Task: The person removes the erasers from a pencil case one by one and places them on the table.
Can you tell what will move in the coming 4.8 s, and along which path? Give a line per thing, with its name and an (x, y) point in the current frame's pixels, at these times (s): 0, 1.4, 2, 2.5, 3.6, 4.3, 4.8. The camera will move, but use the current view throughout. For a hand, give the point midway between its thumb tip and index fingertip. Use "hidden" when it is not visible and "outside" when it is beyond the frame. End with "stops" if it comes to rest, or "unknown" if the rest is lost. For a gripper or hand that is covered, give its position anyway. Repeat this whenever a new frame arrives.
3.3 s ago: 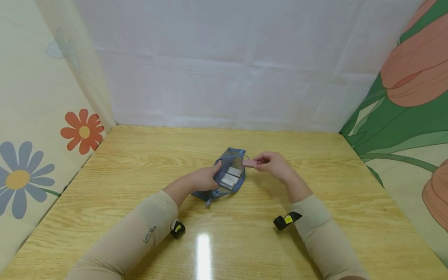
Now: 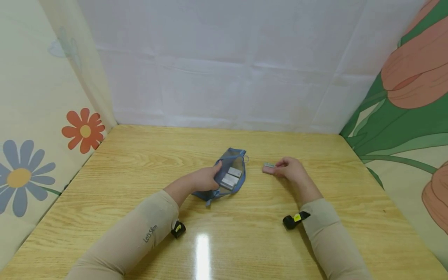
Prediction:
small white eraser: (228, 181) (228, 181) (228, 181) (227, 182) (228, 180) (236, 175) (250, 170)
right hand: (267, 168) (231, 174) (223, 181) (222, 184) (223, 182) (231, 177) (246, 171)

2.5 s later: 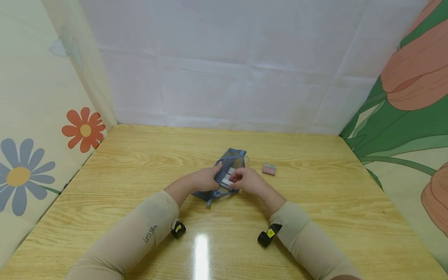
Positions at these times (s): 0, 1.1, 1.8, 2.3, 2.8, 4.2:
small white eraser: (227, 182) (228, 180) (236, 176) (250, 170) (265, 168) (267, 176)
right hand: (222, 184) (223, 182) (232, 177) (246, 172) (260, 170) (265, 176)

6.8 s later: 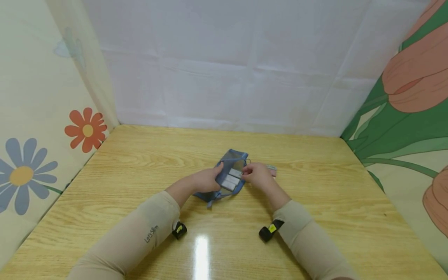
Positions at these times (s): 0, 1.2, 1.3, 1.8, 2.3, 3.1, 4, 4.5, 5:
grayish-white rectangular eraser: (236, 173) (238, 173) (238, 173) (242, 168) (255, 162) (280, 160) (286, 167) stops
right hand: (234, 174) (235, 174) (236, 174) (241, 169) (253, 164) (278, 162) (284, 169) stops

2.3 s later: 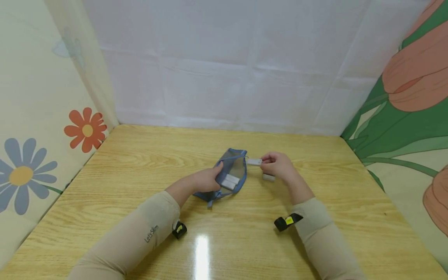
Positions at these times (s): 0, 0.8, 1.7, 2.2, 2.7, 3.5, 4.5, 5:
grayish-white rectangular eraser: (255, 162) (279, 159) (285, 167) (284, 169) stops
right hand: (253, 163) (278, 161) (284, 168) (283, 170) (282, 170) (283, 166) (251, 168) (236, 175)

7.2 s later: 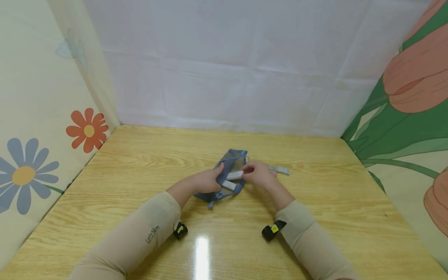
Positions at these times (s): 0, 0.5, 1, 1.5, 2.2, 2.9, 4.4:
long white eraser: (235, 175) (244, 171) (266, 165) (281, 166) (287, 172) (286, 175) (286, 176)
right hand: (234, 174) (245, 168) (267, 164) (281, 165) (289, 171) (287, 175) (279, 163)

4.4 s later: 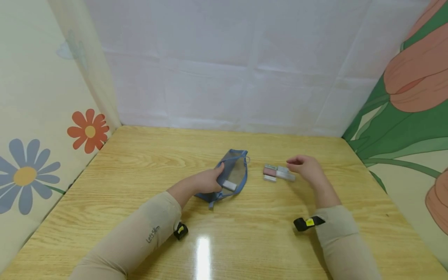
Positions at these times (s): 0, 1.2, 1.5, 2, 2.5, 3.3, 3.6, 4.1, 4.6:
long white eraser: (229, 185) (229, 185) (229, 185) (229, 185) (229, 185) (232, 182) (236, 179) (246, 172) (260, 168)
right hand: (280, 163) (237, 171) (231, 177) (223, 187) (225, 188) (230, 183) (235, 179) (246, 172) (259, 169)

